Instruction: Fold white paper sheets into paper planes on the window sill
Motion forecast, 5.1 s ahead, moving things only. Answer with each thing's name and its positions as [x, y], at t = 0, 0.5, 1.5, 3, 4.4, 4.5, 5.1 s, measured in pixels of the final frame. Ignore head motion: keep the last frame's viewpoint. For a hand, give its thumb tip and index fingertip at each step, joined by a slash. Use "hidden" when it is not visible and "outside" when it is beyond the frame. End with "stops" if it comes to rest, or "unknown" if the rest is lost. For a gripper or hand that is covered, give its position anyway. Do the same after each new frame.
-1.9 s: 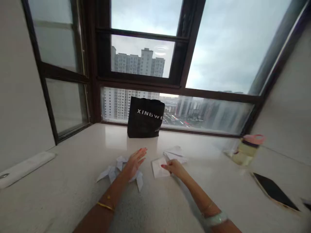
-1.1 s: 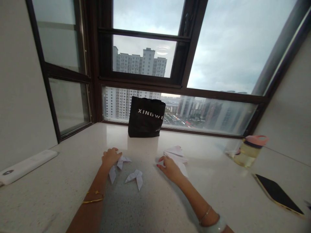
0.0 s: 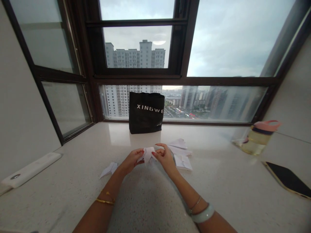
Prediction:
two-pointed white origami piece: [148, 155] [151, 154] [152, 152] [153, 147] [149, 161] [150, 161] [177, 179]
two-pointed white origami piece: [109, 170] [109, 170] [109, 170] [147, 144] [148, 161] [149, 161] hidden
left hand: [147, 152]/[149, 151] [151, 152]/[155, 150] [152, 155]/[154, 149] [144, 149]/[142, 146] [153, 158]/[149, 147] [152, 157]/[147, 145] [155, 159]/[156, 154]
right hand: [153, 153]/[157, 146] [154, 152]/[159, 147] [155, 152]/[159, 147] [159, 149]/[159, 149] [152, 156]/[151, 152] [153, 157]/[152, 151] [180, 174]/[183, 177]

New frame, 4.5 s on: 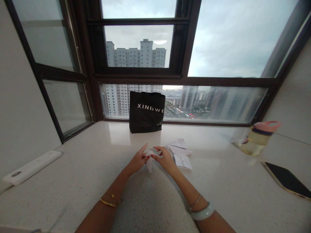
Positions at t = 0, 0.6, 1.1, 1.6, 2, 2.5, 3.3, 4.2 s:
two-pointed white origami piece: [150, 160] [176, 178] [184, 177] stops
left hand: [152, 157]/[147, 145] [155, 159]/[156, 154] [154, 159]/[155, 158] [143, 156]/[146, 153] [142, 161]/[145, 157] stops
right hand: [153, 156]/[152, 150] [180, 173]/[182, 177] [192, 175]/[195, 174] [148, 168]/[147, 159] [144, 167]/[143, 156] stops

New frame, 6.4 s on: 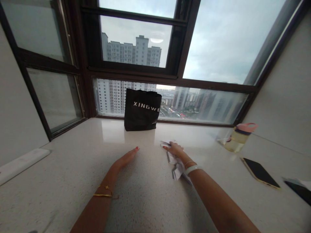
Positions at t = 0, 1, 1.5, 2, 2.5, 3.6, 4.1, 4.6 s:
square folded white paper: [172, 159] [160, 158] [155, 168] [147, 183] stops
two-pointed white origami piece: [178, 172] [168, 176] [155, 161] hidden hidden hidden hidden hidden
white paper plane: [170, 141] [170, 141] [170, 141] [170, 141] [164, 141] [160, 160] hidden hidden
long folded white paper plane: [166, 145] [147, 156] [140, 146] [140, 157] [140, 166] hidden hidden hidden
pile of folded white papers: hidden [155, 159] [149, 152] [150, 155] [144, 160] [146, 165] [144, 154] [143, 154]
left hand: [136, 151]/[139, 150] [146, 157]/[144, 149] [135, 147]/[140, 139] [144, 150]/[145, 146] [132, 147]/[130, 141] [135, 146]/[128, 141] [143, 166]/[141, 148] [140, 159]/[140, 146]
right hand: [165, 147]/[169, 142] [162, 172]/[166, 157] [162, 145]/[158, 142] [148, 148]/[145, 147] [169, 144]/[169, 145] [161, 140]/[159, 139] [153, 150]/[153, 146] [145, 147]/[143, 147]

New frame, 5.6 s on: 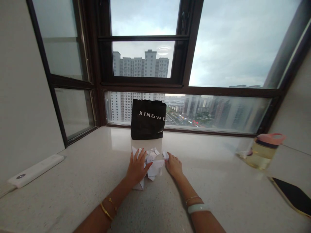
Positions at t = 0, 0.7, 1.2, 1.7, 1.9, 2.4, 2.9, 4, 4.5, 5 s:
square folded white paper: [139, 184] [139, 184] [130, 182] [106, 181] [105, 183] [132, 190] stops
pile of folded white papers: [148, 165] [146, 166] [142, 164] [121, 165] stops
left hand: [152, 163]/[148, 152] [146, 160]/[145, 153] [157, 163]/[156, 157] [137, 162]/[137, 156] [140, 160]/[138, 155] [153, 166]/[152, 160] [153, 170]/[152, 162] [153, 170]/[153, 163] [153, 170]/[153, 164] [143, 157]/[143, 153]
right hand: [166, 161]/[167, 154] [158, 161]/[153, 156] [168, 166]/[164, 157] [168, 166]/[165, 156] [168, 166]/[165, 156] [167, 164]/[163, 158] [158, 167]/[156, 162] stops

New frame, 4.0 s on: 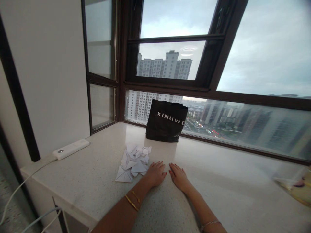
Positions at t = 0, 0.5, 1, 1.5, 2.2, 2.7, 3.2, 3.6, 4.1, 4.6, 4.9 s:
heart-shaped folded white paper: hidden hidden hidden hidden hidden [165, 168] [165, 172] [169, 171] [176, 159] stops
heart-shaped folded white paper: hidden hidden hidden hidden hidden [153, 152] [152, 144] [145, 142] [146, 152] [150, 142] [143, 137]
pile of folded white papers: [135, 161] [135, 161] [134, 160] [144, 166] [155, 170] stops
left hand: [166, 173]/[166, 167] [166, 173]/[166, 167] [158, 158]/[158, 154] [142, 158]/[140, 153] [152, 154]/[153, 149] [159, 157]/[160, 153] [148, 148]/[148, 149] [142, 147]/[142, 149] [153, 160]/[152, 160] [149, 149]/[149, 143] [145, 147]/[135, 137]
right hand: [171, 172]/[168, 165] [171, 172]/[169, 165] [171, 171]/[169, 164] [170, 171]/[168, 165] [161, 182]/[164, 174] [171, 164]/[170, 165] [166, 170]/[170, 164] [171, 164]/[171, 165] [171, 161]/[172, 170] [171, 161]/[172, 167] [171, 160]/[171, 164]

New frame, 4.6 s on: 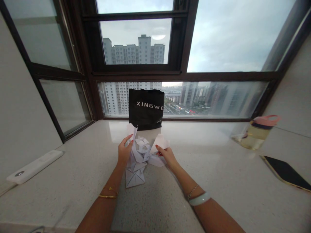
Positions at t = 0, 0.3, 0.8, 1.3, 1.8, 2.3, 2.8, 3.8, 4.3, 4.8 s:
heart-shaped folded white paper: [133, 134] [124, 131] [122, 135] [143, 139] [148, 139] [154, 143] [155, 142] [165, 143] stops
left hand: [132, 141]/[132, 135] [129, 140]/[116, 133] [131, 139]/[127, 136] [140, 147]/[143, 144] [146, 149]/[146, 140] [154, 157]/[155, 142] [152, 150]/[144, 138] unknown
right hand: [156, 146]/[157, 151] [156, 146]/[156, 149] [154, 147]/[155, 152] [159, 142]/[160, 153] [160, 140]/[158, 151] [154, 146]/[155, 156] [154, 147]/[158, 143] [162, 146]/[163, 145] [161, 147]/[162, 146] [163, 145]/[163, 145]

